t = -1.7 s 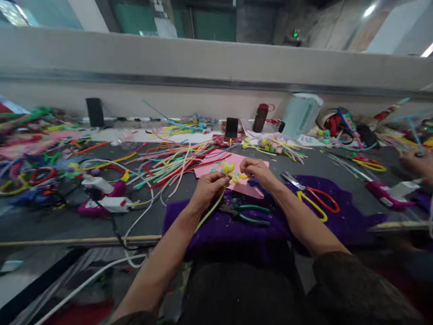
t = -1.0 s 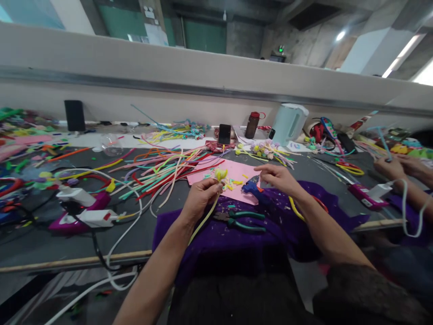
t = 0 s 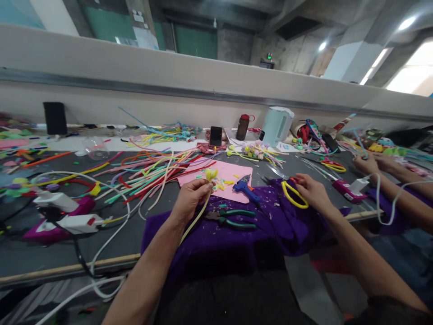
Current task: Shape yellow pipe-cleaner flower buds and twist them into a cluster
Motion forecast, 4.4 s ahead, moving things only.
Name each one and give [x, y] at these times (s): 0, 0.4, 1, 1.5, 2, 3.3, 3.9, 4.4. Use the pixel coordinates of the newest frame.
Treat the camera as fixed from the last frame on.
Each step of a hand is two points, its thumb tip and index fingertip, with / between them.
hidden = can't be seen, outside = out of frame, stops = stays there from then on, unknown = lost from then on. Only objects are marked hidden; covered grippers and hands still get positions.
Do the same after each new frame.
yellow pipe-cleaner flower with green stem: [210, 184] [209, 183] [202, 174] [210, 174] [216, 180] [214, 179] [214, 178] [212, 176]
scissors with red and yellow handles: [288, 185] [289, 173] [245, 168] [234, 179] [233, 182] [232, 182] [233, 182] [236, 180]
left hand: [213, 185]/[214, 186] [212, 185]/[213, 185] [205, 173]/[208, 173] [211, 171]/[214, 173] [217, 177]/[218, 180] [216, 177]/[217, 180] [215, 177]/[217, 178] [213, 176]/[215, 176]
right hand: [297, 184]/[295, 176] [294, 187]/[293, 168] [242, 182]/[239, 161] [228, 189]/[228, 166] [228, 194]/[228, 172] [226, 193]/[227, 174] [228, 193]/[227, 173] [229, 191]/[230, 172]

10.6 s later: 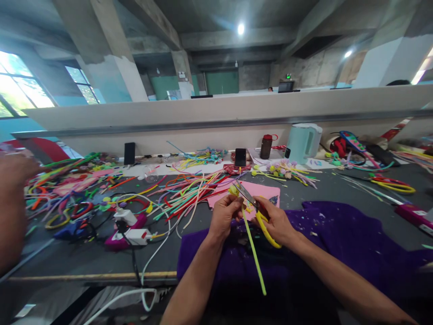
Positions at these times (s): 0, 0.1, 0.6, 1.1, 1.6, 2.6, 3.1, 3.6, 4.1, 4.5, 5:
scissors with red and yellow handles: [256, 209] [256, 208] [256, 209] [256, 209] [257, 208] [259, 202] [262, 200] [264, 209] [262, 208] stops
left hand: [243, 199]/[240, 205] [243, 200]/[241, 205] [243, 200]/[241, 204] [242, 201]/[240, 203] [242, 200]/[241, 203] [252, 202]/[248, 207] [250, 203]/[249, 204] [246, 201]/[243, 203] stops
right hand: [255, 219]/[254, 199] [254, 219]/[254, 199] [255, 218]/[253, 199] [258, 218]/[254, 200] [258, 218]/[254, 200] [253, 216]/[251, 202] [258, 211]/[254, 199] [261, 221]/[261, 197] stops

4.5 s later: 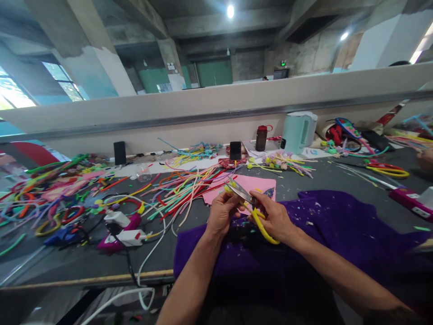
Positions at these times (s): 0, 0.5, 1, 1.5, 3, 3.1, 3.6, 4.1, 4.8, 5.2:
yellow pipe-cleaner flower with green stem: [235, 195] [235, 195] [234, 196] [234, 195] [234, 194] [230, 192] [223, 187] [197, 188] [221, 211] [227, 193]
scissors with red and yellow handles: [254, 205] [254, 204] [252, 204] [252, 203] [255, 203] [259, 203] [255, 205] [274, 204] [307, 206] [311, 210]
left hand: [241, 196]/[238, 197] [240, 196]/[237, 197] [240, 197]/[238, 196] [240, 198]/[238, 195] [239, 196]/[237, 195] [235, 194]/[233, 193] [227, 194]/[224, 193] [199, 186]/[201, 185] [223, 211]/[227, 213] [227, 193]/[231, 193]
right hand: [252, 216]/[251, 194] [252, 214]/[252, 192] [254, 213]/[251, 193] [257, 211]/[252, 192] [257, 211]/[254, 192] [257, 210]/[257, 190] [253, 211]/[253, 192] [271, 209]/[268, 189] [306, 205]/[300, 195] [266, 189]/[264, 194]

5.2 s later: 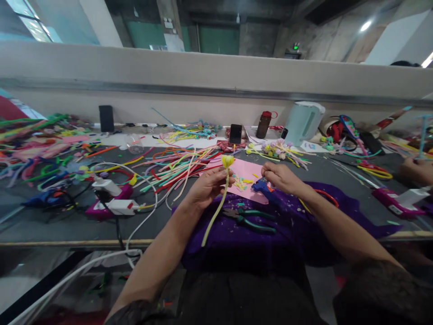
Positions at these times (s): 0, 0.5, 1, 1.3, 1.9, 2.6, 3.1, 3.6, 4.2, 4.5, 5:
yellow pipe-cleaner flower with green stem: [227, 172] [232, 171] [233, 173] [233, 174] [232, 177] [233, 175] [234, 176] stops
left hand: [228, 173]/[231, 174] [234, 171]/[237, 171] [233, 173]/[235, 172] [233, 173]/[235, 173] [231, 176]/[233, 177] [233, 175]/[236, 174] [236, 178]/[234, 182] [236, 178]/[237, 177] [237, 178]/[237, 177] [237, 178]/[235, 183] [238, 179]/[239, 184]
right hand: [265, 174]/[262, 179] [234, 181]/[233, 186] [237, 183]/[236, 189] [235, 184]/[236, 191] [234, 187]/[237, 195] [238, 184]/[236, 190] [236, 183]/[238, 188] [238, 182]/[234, 191] stops

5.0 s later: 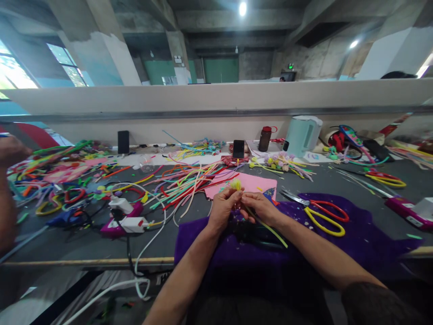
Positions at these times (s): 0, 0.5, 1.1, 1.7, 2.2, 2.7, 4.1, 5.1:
yellow pipe-cleaner flower with green stem: [239, 192] [242, 195] [246, 197] [227, 189] [232, 194] stops
scissors with red and yellow handles: [313, 208] [313, 208] [313, 208] [310, 204] [311, 210] [329, 208] [252, 207] [254, 208]
left hand: [242, 193]/[243, 197] [244, 195]/[244, 198] [247, 198]/[247, 199] [230, 187]/[232, 187] [233, 191]/[235, 192] [236, 192]/[238, 194] [238, 194]/[237, 202] [236, 195]/[237, 199]
right hand: [241, 198]/[239, 206] [248, 194]/[247, 198] [253, 190]/[251, 190] [303, 198]/[299, 196] [318, 214]/[314, 199] [326, 209]/[322, 193] [250, 217]/[249, 190] [252, 218]/[249, 195]

